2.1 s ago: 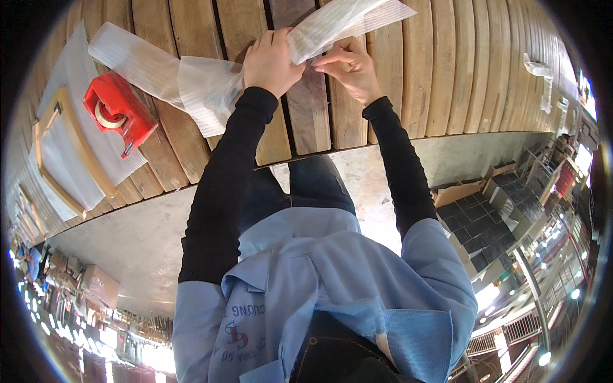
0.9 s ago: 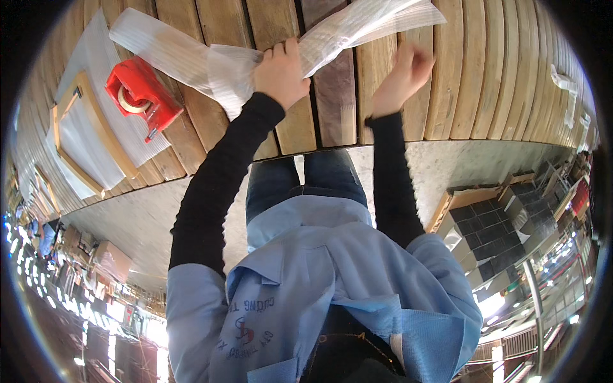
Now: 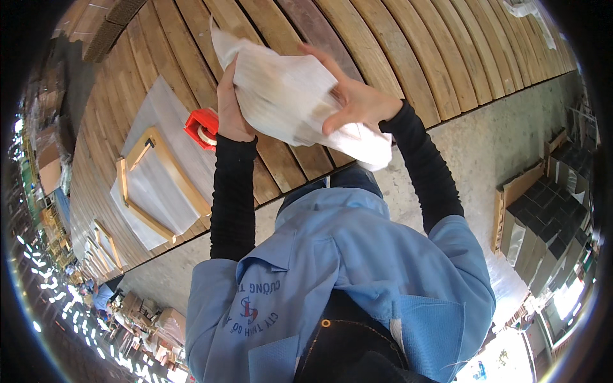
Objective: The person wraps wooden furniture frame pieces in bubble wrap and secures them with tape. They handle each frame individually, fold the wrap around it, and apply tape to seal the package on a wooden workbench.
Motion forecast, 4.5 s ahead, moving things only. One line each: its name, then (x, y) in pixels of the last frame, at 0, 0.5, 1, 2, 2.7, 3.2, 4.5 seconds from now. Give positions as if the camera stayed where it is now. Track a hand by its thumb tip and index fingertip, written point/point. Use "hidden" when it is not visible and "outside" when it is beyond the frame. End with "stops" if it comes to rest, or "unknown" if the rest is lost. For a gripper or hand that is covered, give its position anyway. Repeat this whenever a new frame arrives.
wrapped L-shaped frame package: (292, 101) (298, 94) (307, 89) (323, 91) (289, 66) (287, 64) (358, 28)
left hand: (240, 59)/(260, 52) (251, 68)/(267, 62) (264, 75)/(252, 65) (321, 101)/(327, 90) (349, 93)/(347, 83) (340, 77)/(340, 71) (243, 126)/(237, 107)
right hand: (316, 125)/(301, 52) (335, 85)/(325, 74) (319, 79)/(319, 72) (343, 138)/(365, 128) (235, 147)/(244, 147) (274, 160)/(277, 163) (364, 71)/(388, 59)

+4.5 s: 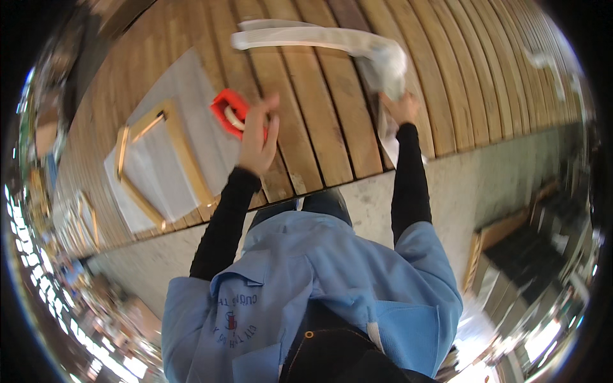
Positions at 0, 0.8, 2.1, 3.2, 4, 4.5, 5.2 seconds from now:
wrapped L-shaped frame package: (381, 56) (294, 56) stops
L-shaped wooden frame piece: (177, 134) (169, 119) (187, 107) (116, 243) (162, 276) (180, 223) (176, 248)
L-shaped wooden frame piece: (126, 184) (106, 199) (106, 112) (79, 170) stops
translucent white wrap sheet: (134, 196) (134, 196) (134, 196) (134, 196) (125, 193) (111, 212) (145, 205)
left hand: (274, 124)/(271, 104) (160, 219)/(149, 221) (103, 126)/(100, 116) (129, 248)/(128, 233) (138, 194)/(134, 185) (104, 234)/(108, 225) (143, 177)/(138, 169)
right hand: (380, 96)/(403, 89) (196, 160)/(210, 136) (210, 168)/(224, 147) (103, 238)/(114, 222) (185, 260)/(190, 250) (204, 179)/(211, 178) (190, 214)/(201, 197)

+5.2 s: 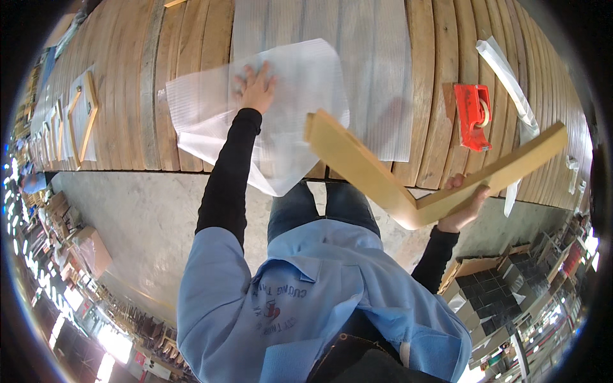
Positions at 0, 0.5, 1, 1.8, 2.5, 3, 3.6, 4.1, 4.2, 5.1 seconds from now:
L-shaped wooden frame piece: (412, 213) (354, 114) (355, 124) (362, 123) (386, 118) (393, 113) (385, 112) (342, 110) (331, 105) (301, 114)
translucent white wrap sheet: (263, 115) (284, 106) (279, 94) (293, 103) (311, 108) (308, 125) (296, 126) (286, 142) (275, 160) (261, 158)
translucent white wrap sheet: (354, 57) (354, 57) (354, 57) (354, 57) (354, 57) (354, 57) (354, 57) (354, 57) (354, 57) (298, 77)
left hand: (275, 75)/(267, 61) (270, 129)/(238, 108) (322, 56)/(326, 39) (336, 43)/(334, 36) (345, 49)/(342, 44) (342, 112)/(349, 99) (335, 104)/(354, 85) (276, 124)/(297, 87) (272, 126)/(286, 92) (260, 130)/(266, 105)
right hand: (489, 192)/(472, 174) (395, 62)/(383, 68) (387, 67)/(398, 83) (402, 62)/(429, 70) (407, 51)/(428, 47) (383, 139)/(381, 130) (396, 126)/(408, 117) (297, 190)/(291, 178) (296, 204)/(282, 201) (261, 86)/(247, 81)

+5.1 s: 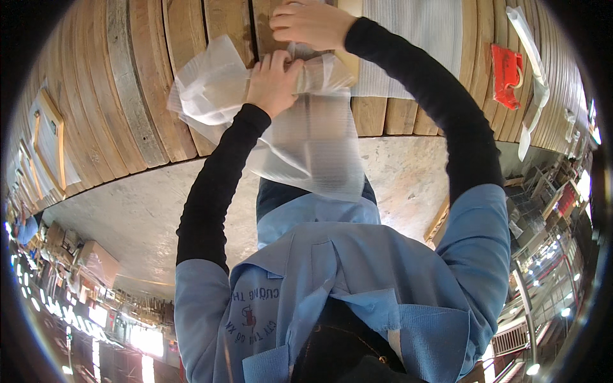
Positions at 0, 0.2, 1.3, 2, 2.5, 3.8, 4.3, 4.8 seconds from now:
L-shaped wooden frame piece: (340, 69) (316, 75) (315, 67) (315, 67) (315, 67) (315, 67) hidden hidden
L-shaped wooden frame piece: hidden hidden hidden hidden hidden outside (329, 65) (331, 58)
translucent white wrap sheet: (292, 124) (278, 124) (270, 112) (259, 124) (241, 122) stops
translucent white wrap sheet: (407, 43) (400, 36) (394, 52) (396, 50) (396, 18) (404, 33) stops
left hand: (294, 93)/(300, 63) (276, 85)/(277, 53) (184, 115)/(175, 120) (178, 165)/(168, 164) (337, 104)/(333, 72) (361, 113)/(345, 74) (356, 122)/(353, 97) (244, 166)/(249, 170)
right hand: (293, 39)/(274, 35) (353, 59)/(335, 55) (344, 85)/(331, 73) (351, 85)/(336, 73) (330, 44)/(332, 24) unknown

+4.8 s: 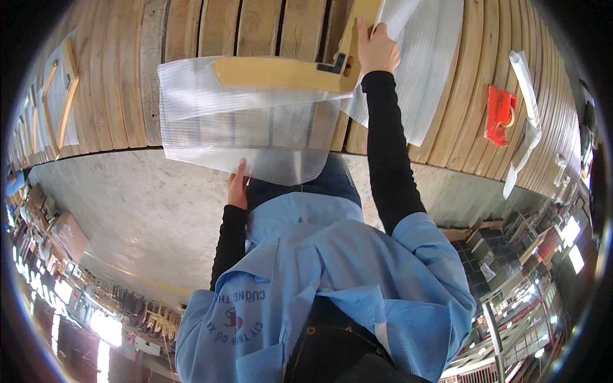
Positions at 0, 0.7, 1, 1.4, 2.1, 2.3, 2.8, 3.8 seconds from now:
L-shaped wooden frame piece: (340, 77) (351, 50) (354, 56) (352, 47) (377, 31) (391, 38) (382, 38) (382, 70)
translucent white wrap sheet: (249, 124) (277, 57) (273, 64) (240, 63) (187, 115) (208, 174) (192, 228) (185, 142)
left hand: (241, 164)/(244, 169) (263, 4)/(271, 7) (272, 4)/outside (126, 68)/(120, 62) (324, 105)/(302, 84) (353, 142)/(343, 115) (325, 126)/(298, 110) (338, 139)/(307, 114)
right hand: (360, 22)/(374, 38) (271, 134)/(274, 121) (286, 86)/(279, 57) (289, 87)/(281, 60) (307, 116)/(308, 63) (349, 126)/(296, 88) (282, 108)/(285, 110) (300, 132)/(333, 73)

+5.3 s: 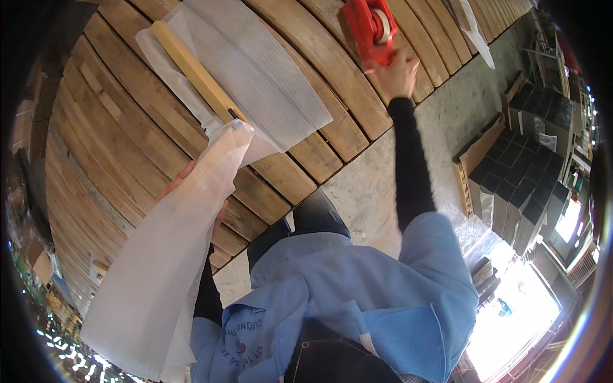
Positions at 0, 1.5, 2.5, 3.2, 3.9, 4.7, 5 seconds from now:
L-shaped wooden frame piece: (216, 96) (196, 135) (224, 135) (196, 151) (169, 105) hidden hidden
translucent white wrap sheet: (168, 259) (87, 203) (176, 210) (146, 251) (151, 238) (124, 291) (134, 304)
translucent white wrap sheet: (254, 77) (254, 77) (262, 84) (206, 114) (195, 116) (160, 116) (137, 167)
left hand: (178, 169)/(205, 161) (170, 201)/(138, 173) (166, 215)/(173, 204) (138, 146)/(141, 150) (171, 134)/(167, 131) (150, 235)/(140, 190) (141, 284)/(128, 240)
right hand: (367, 63)/(396, 52) (234, 128)/(263, 111) (224, 125)/(230, 115) (160, 216)/(161, 208) (173, 122)/(190, 96) (115, 230)/(119, 202) (86, 212)/(93, 217)

